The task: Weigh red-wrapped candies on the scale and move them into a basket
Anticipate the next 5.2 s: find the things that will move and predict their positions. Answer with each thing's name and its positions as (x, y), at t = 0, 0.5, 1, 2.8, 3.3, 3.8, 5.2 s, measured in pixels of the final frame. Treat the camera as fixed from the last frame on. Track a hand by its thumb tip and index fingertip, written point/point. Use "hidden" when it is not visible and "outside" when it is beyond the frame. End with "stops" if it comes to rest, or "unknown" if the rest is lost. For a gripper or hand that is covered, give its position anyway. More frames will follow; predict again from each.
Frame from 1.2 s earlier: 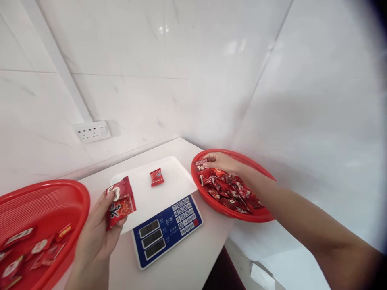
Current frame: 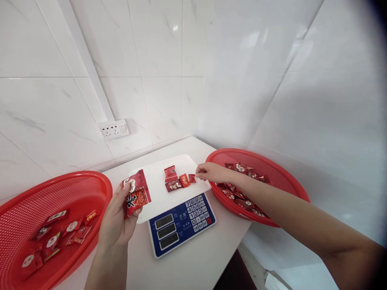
orange-red peanut snack packet: (137, 200) (163, 206) (143, 190) hidden hidden hidden (153, 188)
dark red packet with white label: (134, 181) (161, 191) (182, 168) (187, 173) stops
left hand: (131, 182)/(131, 184) (162, 190)/(161, 190) (146, 187)/(138, 177) unknown
right hand: (196, 176)/(195, 177) (182, 184)/(177, 184) (188, 170)/(186, 172) (261, 209)/(239, 191) (243, 162)/(238, 155) (248, 190)/(247, 189) (215, 170)/(214, 171)

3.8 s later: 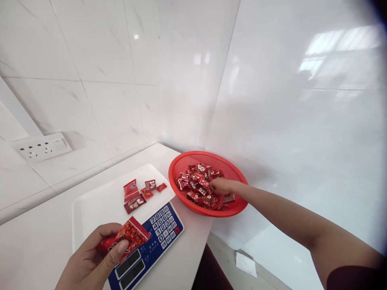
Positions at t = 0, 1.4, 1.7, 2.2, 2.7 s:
orange-red peanut snack packet: hidden (101, 218) (117, 211) stops
shiny red and gold packet: hidden (170, 183) (169, 193) (168, 204) (158, 248)
right hand: (209, 189)/(208, 187) (174, 178)/(174, 179) (171, 186)/(172, 188) (170, 197)/(171, 199) (164, 234)/(163, 240)

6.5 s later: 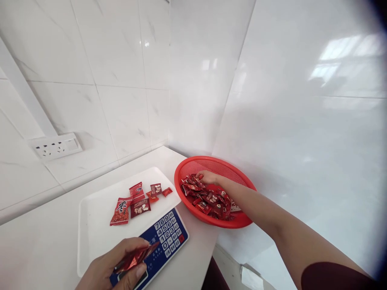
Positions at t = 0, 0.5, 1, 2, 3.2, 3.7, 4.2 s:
shiny red and gold packet: hidden hidden hidden (72, 242) (157, 228) (205, 205) (209, 213)
red packet with floral pattern: hidden hidden (194, 171) (218, 204) (248, 216) (269, 207) (268, 210)

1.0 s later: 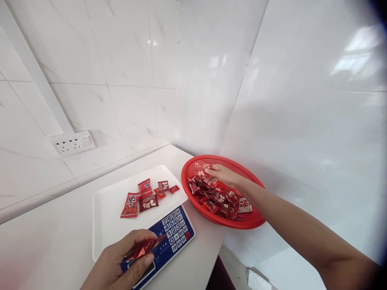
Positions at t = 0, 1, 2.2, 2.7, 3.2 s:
shiny red and gold packet: hidden (88, 229) (164, 223) (212, 204) (216, 212)
red packet with floral pattern: (201, 169) (226, 202) (257, 216) (281, 209) (279, 212)
right hand: (203, 169)/(203, 176) (229, 197)/(224, 212) (260, 206)/(250, 218) (290, 206)/(278, 214) (287, 208)/(280, 221)

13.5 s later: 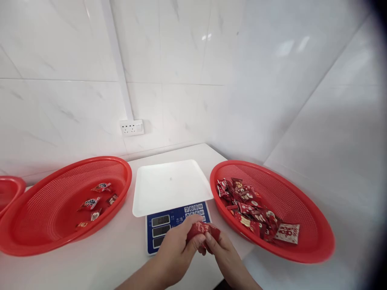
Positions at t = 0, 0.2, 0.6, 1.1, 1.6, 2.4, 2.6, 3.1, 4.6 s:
red packet with floral pattern: (203, 234) (201, 236) (177, 188) (174, 188) stops
small orange-red candy: hidden hidden hidden hidden hidden hidden (244, 176) (180, 179) (180, 179)
red wrapped candies: hidden hidden hidden hidden hidden (242, 196) (240, 187) (195, 182) (189, 181)
left hand: (203, 237)/(205, 221) (194, 227)/(199, 224) (155, 196)/(152, 184) (153, 196)/(152, 186) (156, 197)/(156, 190) (157, 201)/(157, 195) (159, 202)/(159, 195) (149, 199)/(152, 196) unknown
right hand: (203, 233)/(197, 242) (202, 230)/(201, 248) (181, 200)/(174, 198) (237, 217)/(227, 208) (263, 202)/(250, 186) (247, 204)/(238, 197) (239, 182)/(237, 178) (189, 175)/(189, 172) (252, 212)/(241, 190)

